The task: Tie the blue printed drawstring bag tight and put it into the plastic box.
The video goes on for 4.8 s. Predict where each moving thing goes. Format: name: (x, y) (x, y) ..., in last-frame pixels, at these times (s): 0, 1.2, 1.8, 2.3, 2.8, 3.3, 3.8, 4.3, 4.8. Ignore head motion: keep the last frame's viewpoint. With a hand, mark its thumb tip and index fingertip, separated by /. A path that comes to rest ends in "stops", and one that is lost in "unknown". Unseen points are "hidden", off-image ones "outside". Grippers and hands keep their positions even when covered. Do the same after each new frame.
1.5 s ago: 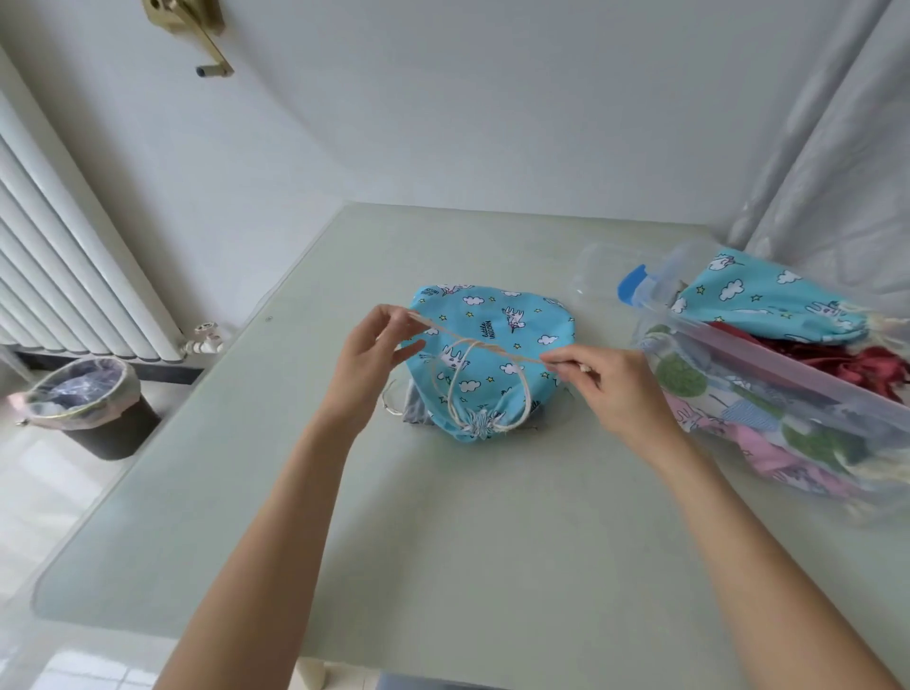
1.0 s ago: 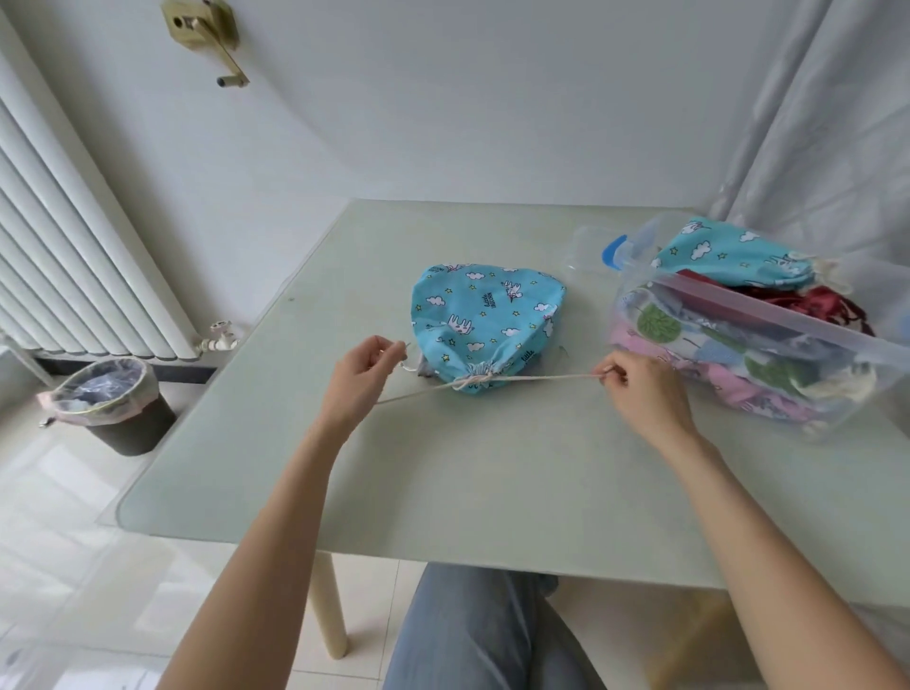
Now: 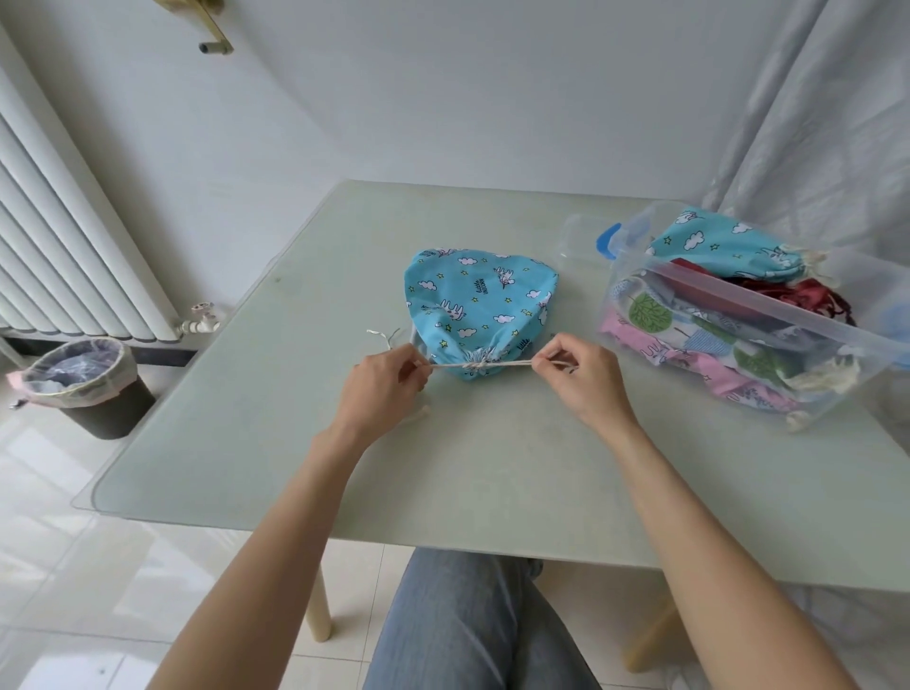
blue unicorn-print drawstring bag: (479, 309) (474, 304) (477, 298) (481, 292) (482, 288) (484, 288) (483, 290) (479, 289) (477, 281)
left hand: (421, 369)/(421, 376) (432, 363)/(428, 373) (406, 334)/(414, 352) (460, 344)/(489, 313) (471, 346)/(496, 308) (470, 326)/(476, 307) (477, 351)/(471, 330) (469, 346)/(465, 334) (462, 324)/(475, 315)
right hand: (536, 360)/(538, 366) (495, 357)/(519, 372) (472, 330)/(448, 320) (474, 340)/(466, 341) (468, 337)/(457, 335) (479, 322)/(470, 347) (479, 328)/(477, 341) (471, 342)/(474, 331) (483, 305)/(479, 321)

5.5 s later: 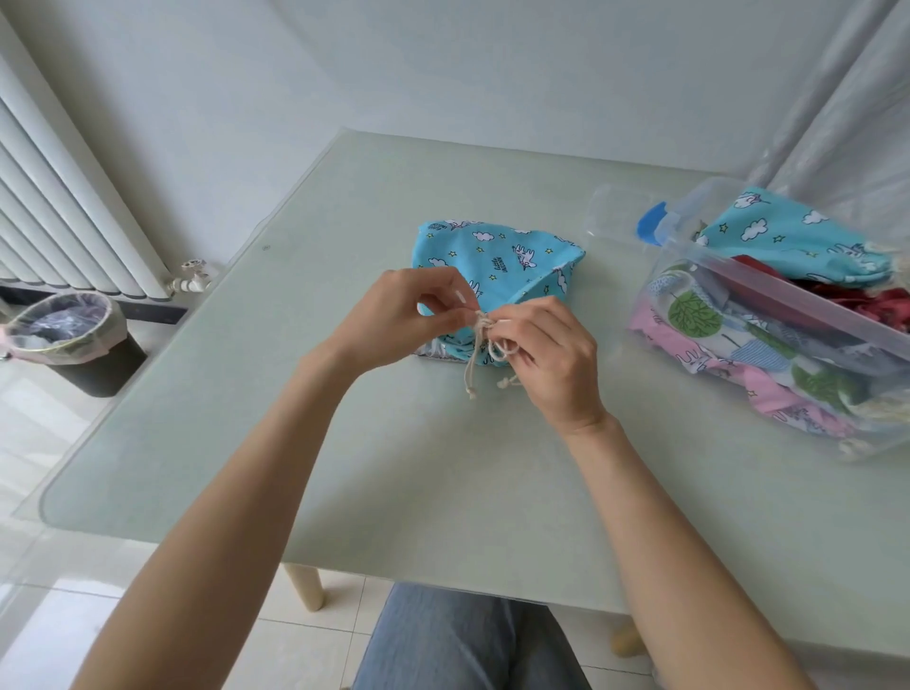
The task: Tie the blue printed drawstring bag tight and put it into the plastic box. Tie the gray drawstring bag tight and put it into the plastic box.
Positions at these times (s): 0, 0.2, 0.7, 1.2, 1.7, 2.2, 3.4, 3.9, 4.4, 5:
blue unicorn-print drawstring bag: (496, 276) (500, 277) (492, 278) (483, 283) (492, 289) (493, 291) (562, 144) (863, 248) (800, 294) (810, 272)
left hand: (472, 314)/(471, 313) (470, 292)/(488, 282) (456, 311)/(462, 314) (414, 289)/(407, 313) (449, 327)/(448, 342) (426, 273)/(430, 257) (509, 139)/(489, 54) (797, 201)/(798, 139) (801, 303)/(824, 252) (657, 206)/(651, 214)
right hand: (498, 315)/(498, 327) (504, 315)/(508, 326) (495, 330)/(497, 316) (522, 339)/(531, 345) (564, 377)/(558, 359) (484, 370)/(484, 332) (592, 72)/(617, 26) (905, 177)/(907, 118) (827, 319)/(826, 243) (710, 227)/(693, 217)

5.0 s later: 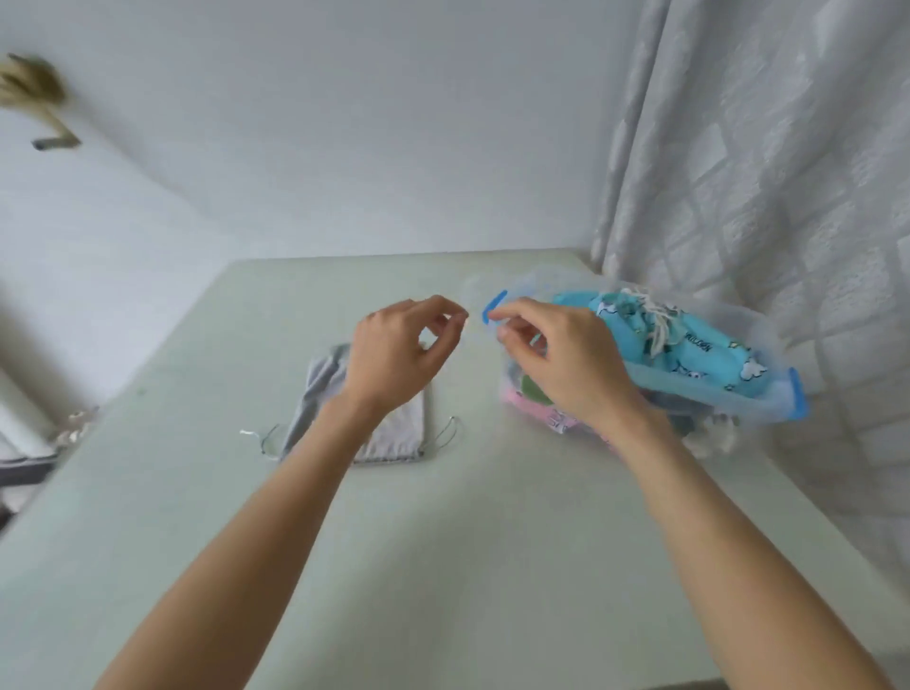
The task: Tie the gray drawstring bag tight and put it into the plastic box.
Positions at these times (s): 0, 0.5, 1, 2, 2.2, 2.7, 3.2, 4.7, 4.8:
gray drawstring bag: (367, 417) (356, 407) (342, 394) (346, 398) (347, 401) (338, 399) (336, 399) (347, 401) (344, 402)
left hand: (458, 314)/(463, 318) (267, 470)/(277, 444) (204, 425)/(210, 436) (236, 415)/(229, 423) (272, 404)/(281, 420) (306, 398)/(310, 394) (332, 419)/(331, 410) (351, 456)/(357, 448) (334, 445)/(349, 446)
right hand: (502, 324)/(491, 317) (433, 440)/(430, 437) (442, 400)/(437, 409) (434, 379)/(450, 393) (417, 381)/(425, 396) (310, 411)/(311, 418) (355, 413)/(341, 410) (373, 420)/(361, 427) (367, 419)/(358, 431)

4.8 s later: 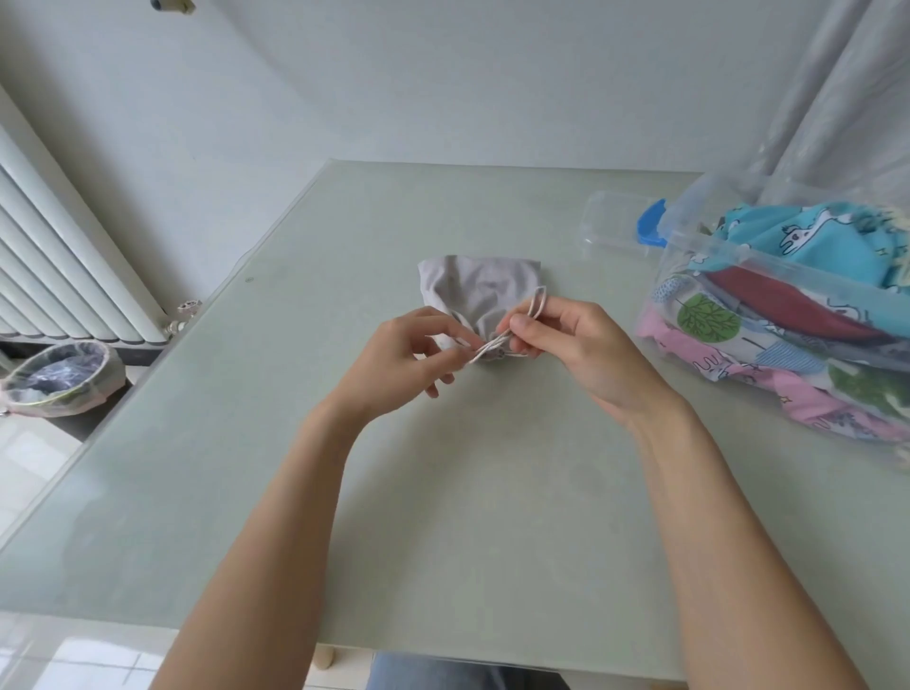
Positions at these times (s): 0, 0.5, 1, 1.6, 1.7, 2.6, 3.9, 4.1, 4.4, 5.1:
left hand: (460, 348)/(480, 351) (472, 331)/(473, 328) (480, 340)/(479, 349) (399, 279)/(397, 294) (406, 295)/(397, 308) (462, 357)/(456, 344) (485, 359)/(507, 315) (482, 345)/(502, 303) (491, 350)/(514, 317) (505, 338)/(485, 301)
right hand: (507, 321)/(498, 332) (504, 341)/(496, 336) (491, 322)/(491, 311) (563, 280)/(557, 284) (565, 284)/(558, 286) (495, 351)/(509, 332) (510, 332)/(506, 344) (504, 330)/(496, 348) (489, 326)/(488, 343) (519, 312)/(504, 327)

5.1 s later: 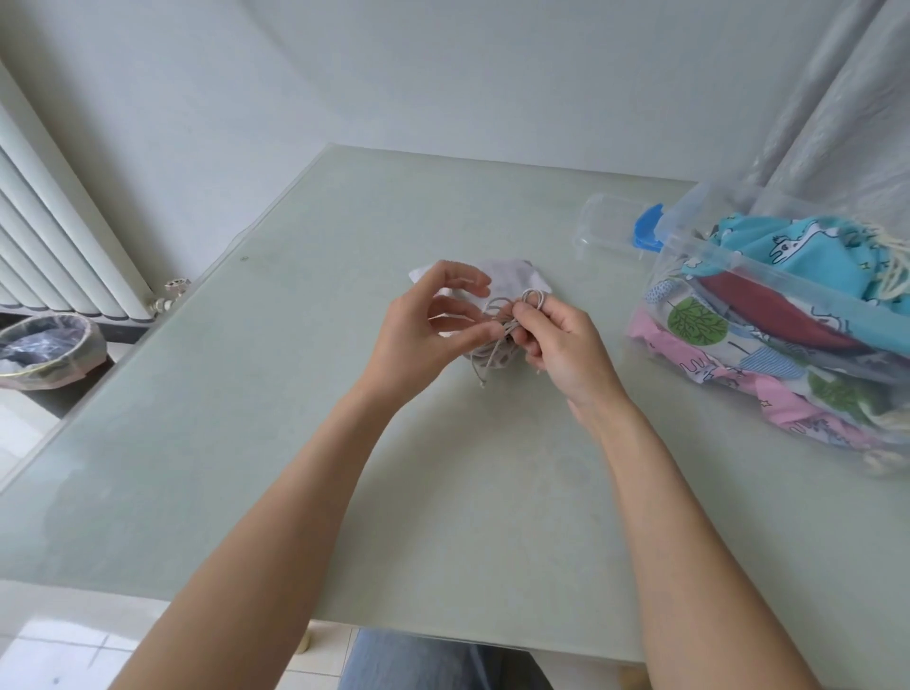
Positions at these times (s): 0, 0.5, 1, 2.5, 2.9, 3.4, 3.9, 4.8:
gray drawstring bag: (483, 299) (476, 300) (480, 325) (491, 318) (490, 322) (498, 330) (492, 323) (588, 360)
left hand: (501, 329)/(484, 292) (495, 331)/(492, 319) (485, 339)/(493, 327) (441, 283)/(444, 310) (428, 299)/(433, 322) (451, 302)/(461, 300) (465, 284)/(452, 251) (610, 300)/(606, 266)
right hand: (515, 305)/(500, 319) (502, 317)/(494, 330) (496, 329)/(491, 318) (537, 288)/(540, 291) (557, 286)/(550, 306) (569, 321)/(567, 303) (501, 389)/(491, 354) (665, 280)/(685, 253)

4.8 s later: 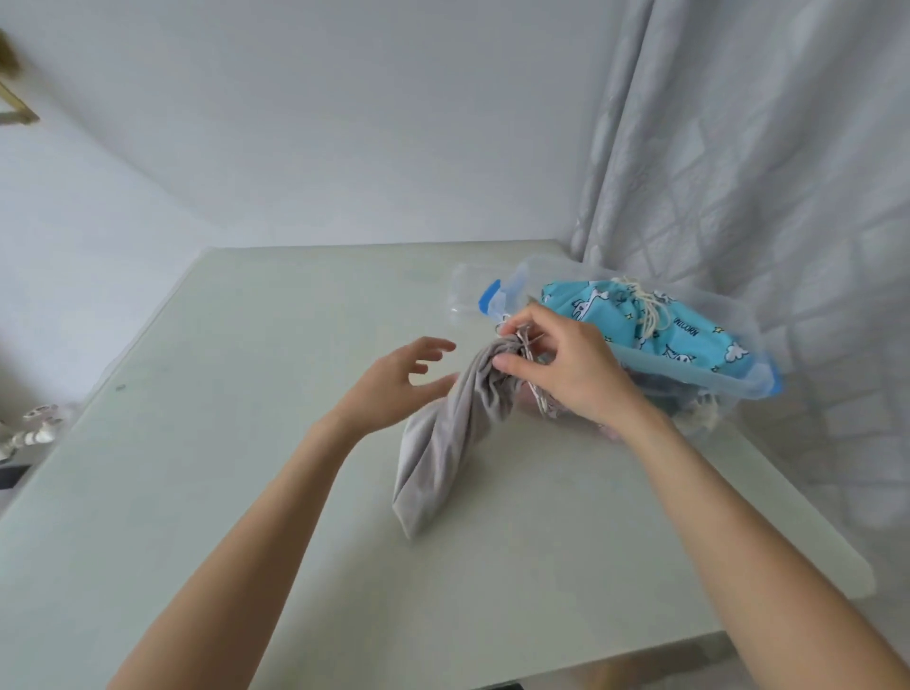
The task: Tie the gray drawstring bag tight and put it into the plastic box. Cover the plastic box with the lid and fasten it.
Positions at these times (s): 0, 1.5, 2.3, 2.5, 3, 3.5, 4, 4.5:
gray drawstring bag: (452, 431) (616, 327) (397, 273) stops
clear plastic box with blue latches: (633, 363) (633, 363) (596, 355) (521, 344) (417, 313) (410, 309) (405, 318) (405, 318)
clear plastic lid with blue handle: (486, 292) (486, 292) (503, 290) (507, 290) (518, 289) (552, 280) (394, 226) (399, 266)
left hand: (462, 377)/(457, 348) (593, 331)/(612, 284) (610, 354)/(615, 344) (537, 343)/(542, 328) (431, 304)/(432, 289) (433, 301)/(432, 287) (364, 252)/(357, 218) (399, 299)/(399, 261)
right hand: (491, 360)/(502, 336) (656, 355)/(635, 301) (717, 333)/(706, 313) (627, 306)/(609, 294) (560, 299)/(557, 284) (554, 291)/(558, 286) (425, 258)/(419, 243) (466, 251)/(467, 234)

